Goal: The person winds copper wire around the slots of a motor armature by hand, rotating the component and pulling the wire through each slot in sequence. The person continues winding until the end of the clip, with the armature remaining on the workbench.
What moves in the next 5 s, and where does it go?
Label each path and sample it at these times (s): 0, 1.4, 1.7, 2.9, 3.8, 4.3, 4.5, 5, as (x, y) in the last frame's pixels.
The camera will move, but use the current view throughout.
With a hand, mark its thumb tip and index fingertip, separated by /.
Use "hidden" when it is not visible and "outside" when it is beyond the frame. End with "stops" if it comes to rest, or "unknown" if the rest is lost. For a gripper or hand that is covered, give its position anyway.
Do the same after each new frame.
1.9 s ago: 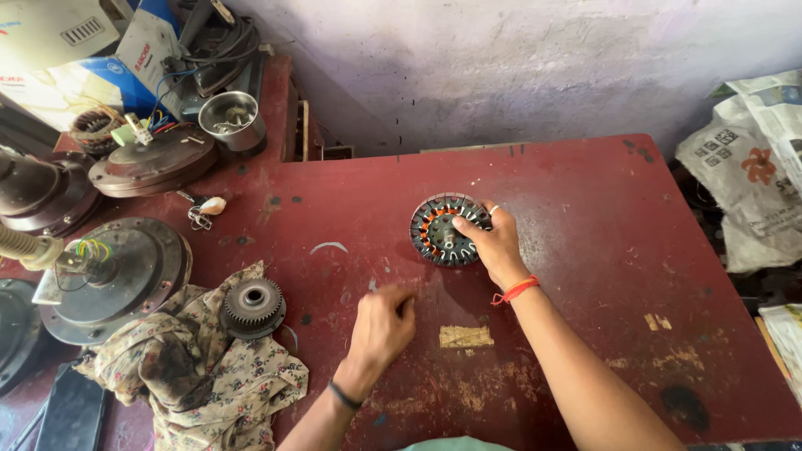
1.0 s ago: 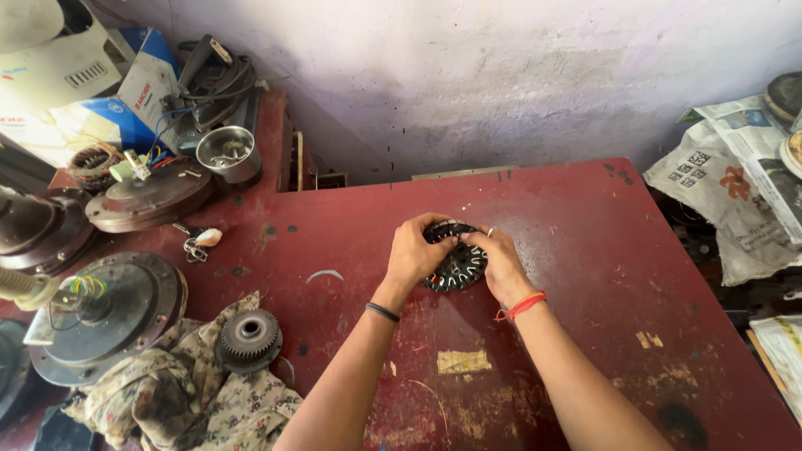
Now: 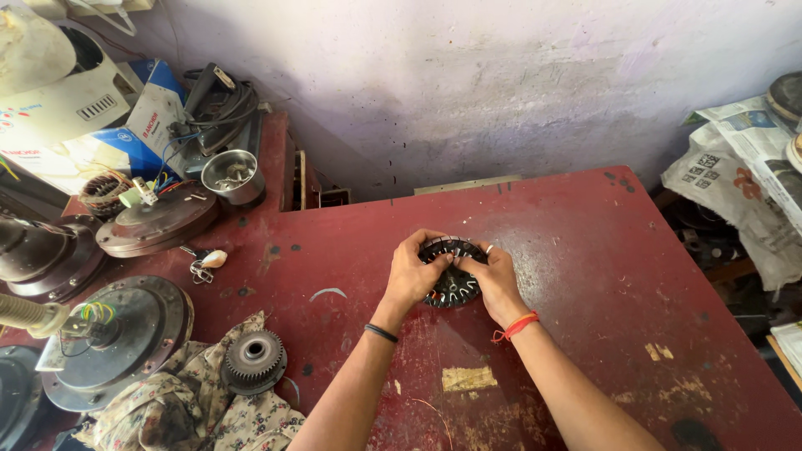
thin copper wire: (430, 407) hidden (452, 336) hidden (436, 337) (436, 313) (434, 320) hidden
right hand: (459, 261)/(458, 251) (446, 281)/(444, 273) (475, 237)/(474, 233) (460, 255)/(462, 248) (454, 261)/(453, 252) (443, 321)/(442, 322) (430, 371)/(427, 376) (470, 256)/(473, 235)

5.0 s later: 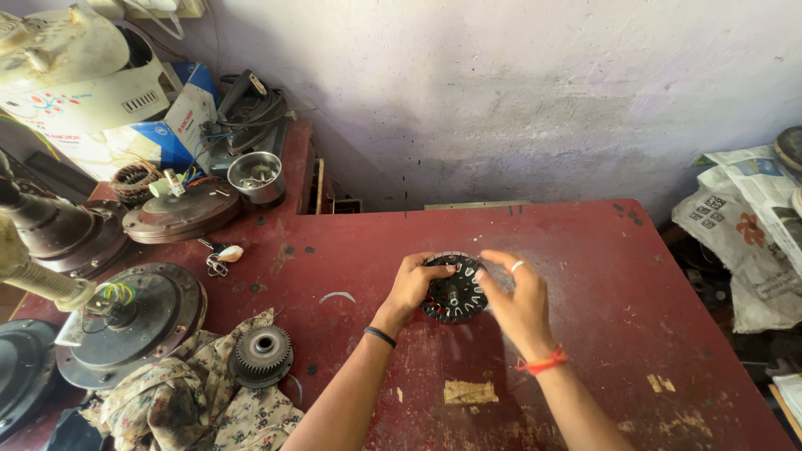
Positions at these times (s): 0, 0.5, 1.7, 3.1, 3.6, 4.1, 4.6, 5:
round slotted motor armature: (452, 288) (454, 285) (454, 285) (443, 272) (439, 275) (440, 281) (449, 281) (449, 284)
thin copper wire: hidden hidden hidden (446, 307) (436, 290) (447, 320) (458, 323) (458, 322)
left hand: (449, 269)/(454, 267) (453, 268)/(455, 268) (452, 270)/(460, 261) (432, 254)/(440, 241) (428, 255)/(434, 244) (434, 261)/(439, 242) (456, 272)/(452, 253) (455, 275)/(457, 248)
right hand: (481, 273)/(485, 253) (463, 269)/(466, 250) (466, 272)/(478, 253) (453, 260)/(458, 243) (448, 275)/(439, 270) (445, 282)/(449, 276) (463, 246)/(466, 240) (466, 249)/(469, 244)

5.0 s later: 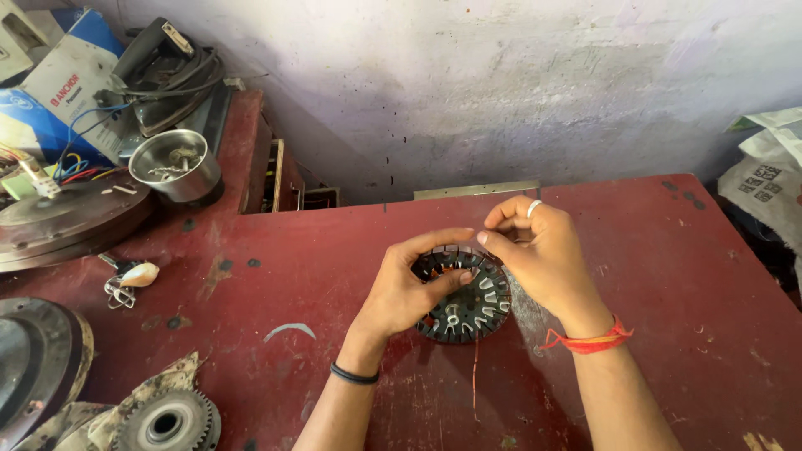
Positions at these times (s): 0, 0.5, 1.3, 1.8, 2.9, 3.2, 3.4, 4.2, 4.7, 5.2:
thin copper wire: (476, 357) (492, 355) (455, 352) (450, 353) (437, 340) (435, 335) (437, 339) (474, 336) (461, 340) (460, 340)
left hand: (470, 279)/(473, 235) (484, 276)/(466, 222) (458, 256)/(453, 251) (462, 270)/(456, 263) (431, 315)/(447, 293) (432, 256)/(436, 236) (438, 255)/(443, 235) (456, 263)/(457, 234) (461, 265)/(459, 239) (461, 264)/(461, 243)
right hand: (484, 237)/(490, 229) (486, 234)/(498, 228) (482, 240)/(484, 234) (479, 256)/(476, 244) (482, 280)/(476, 242) (463, 268)/(465, 248) (463, 264)/(470, 246) (472, 281)/(476, 272) (478, 257)/(472, 245) (477, 253)/(476, 240)

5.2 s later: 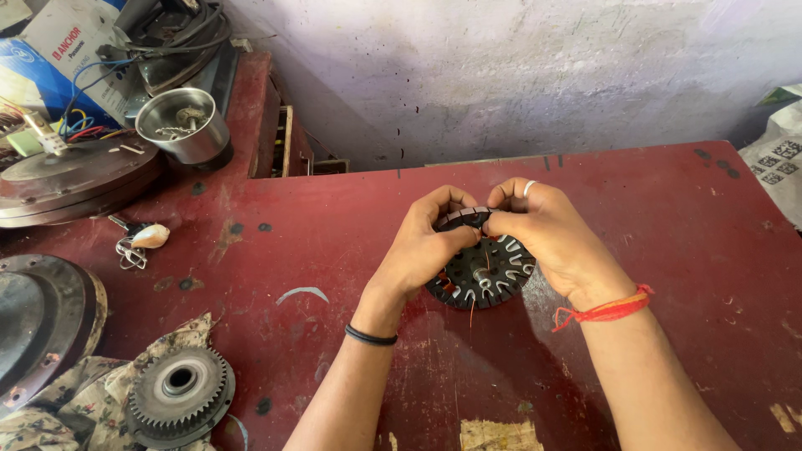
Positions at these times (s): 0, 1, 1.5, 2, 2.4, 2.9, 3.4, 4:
thin copper wire: (472, 312) (456, 310) (409, 331) (435, 353) (450, 358) (470, 365) (508, 313) (511, 311)
left hand: (474, 236)/(475, 214) (475, 236)/(479, 215) (479, 239)/(479, 217) (480, 238)/(481, 217) (464, 225)/(481, 204) (482, 246)/(483, 213) (487, 245)/(484, 210) (471, 242)/(496, 192)
right hand: (491, 224)/(490, 211) (476, 289)/(458, 270) (419, 322)/(432, 312) (412, 422)/(394, 401) (509, 282)/(470, 278) (499, 279)/(487, 270) (511, 194)/(508, 184) (496, 205)/(489, 196)

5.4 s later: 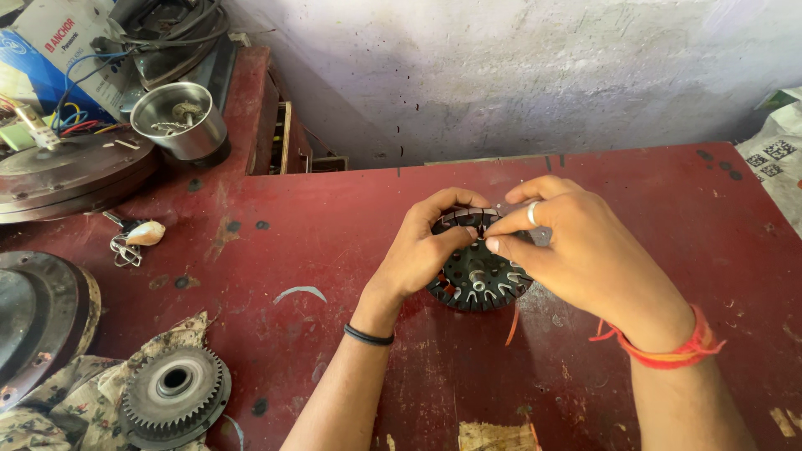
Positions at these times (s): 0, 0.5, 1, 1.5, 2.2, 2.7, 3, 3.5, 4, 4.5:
round slotted motor armature: (477, 259) (476, 258) (474, 262) (485, 262) (479, 260) (477, 259) (445, 259) (408, 260) (414, 260) (422, 259)
thin copper wire: (514, 322) (491, 323) (477, 331) (450, 312) (434, 357) (441, 407) (441, 407) (381, 345) (384, 340) (384, 356)
left hand: (471, 235)/(481, 210) (462, 215)/(477, 216) (474, 228)/(478, 223) (488, 243)/(492, 212) (478, 228)/(485, 221) (458, 212)/(459, 189) (411, 187)/(452, 197) (392, 199)/(416, 199) (404, 204)/(425, 198) (415, 205)/(433, 201)
right hand: (500, 247)/(494, 230) (487, 247)/(481, 238) (485, 267)/(481, 263) (381, 418)/(371, 380) outside/(351, 427) (501, 240)/(509, 221) (471, 238)/(458, 230) (441, 237)/(429, 226) (439, 235)/(432, 227) (445, 235)/(435, 222)

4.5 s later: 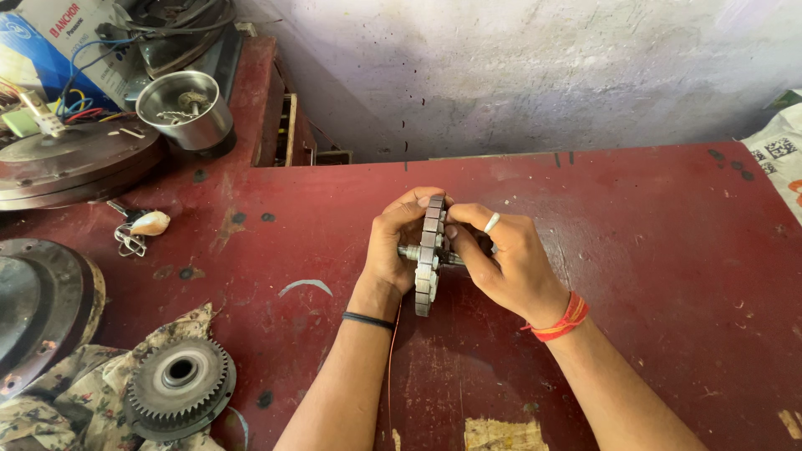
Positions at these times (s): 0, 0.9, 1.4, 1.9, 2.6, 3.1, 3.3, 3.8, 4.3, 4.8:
round slotted motor armature: (431, 254) (471, 245) (481, 247) (482, 248) (481, 248) (484, 250) stops
thin copper wire: (392, 351) (456, 412) (496, 377) (508, 340) (469, 331) (485, 338) (487, 339) (482, 345) (472, 289) (446, 267)
left hand: (424, 200)/(442, 196) (444, 210)/(450, 193) (474, 225)/(480, 195) (483, 228)/(482, 200) (480, 229)/(484, 199) (458, 244)/(478, 180) (451, 241)/(486, 187) (462, 231)/(487, 196) (469, 232)/(487, 207) (472, 234)/(486, 196)
right hand: (455, 231)/(446, 217) (505, 231)/(489, 204) (526, 278)/(505, 270) (530, 196)/(518, 181) (483, 223)/(488, 185) (487, 250)/(480, 210) (490, 254)/(488, 202) (525, 223)/(518, 194) (471, 343)/(490, 345) (434, 350)/(430, 342)

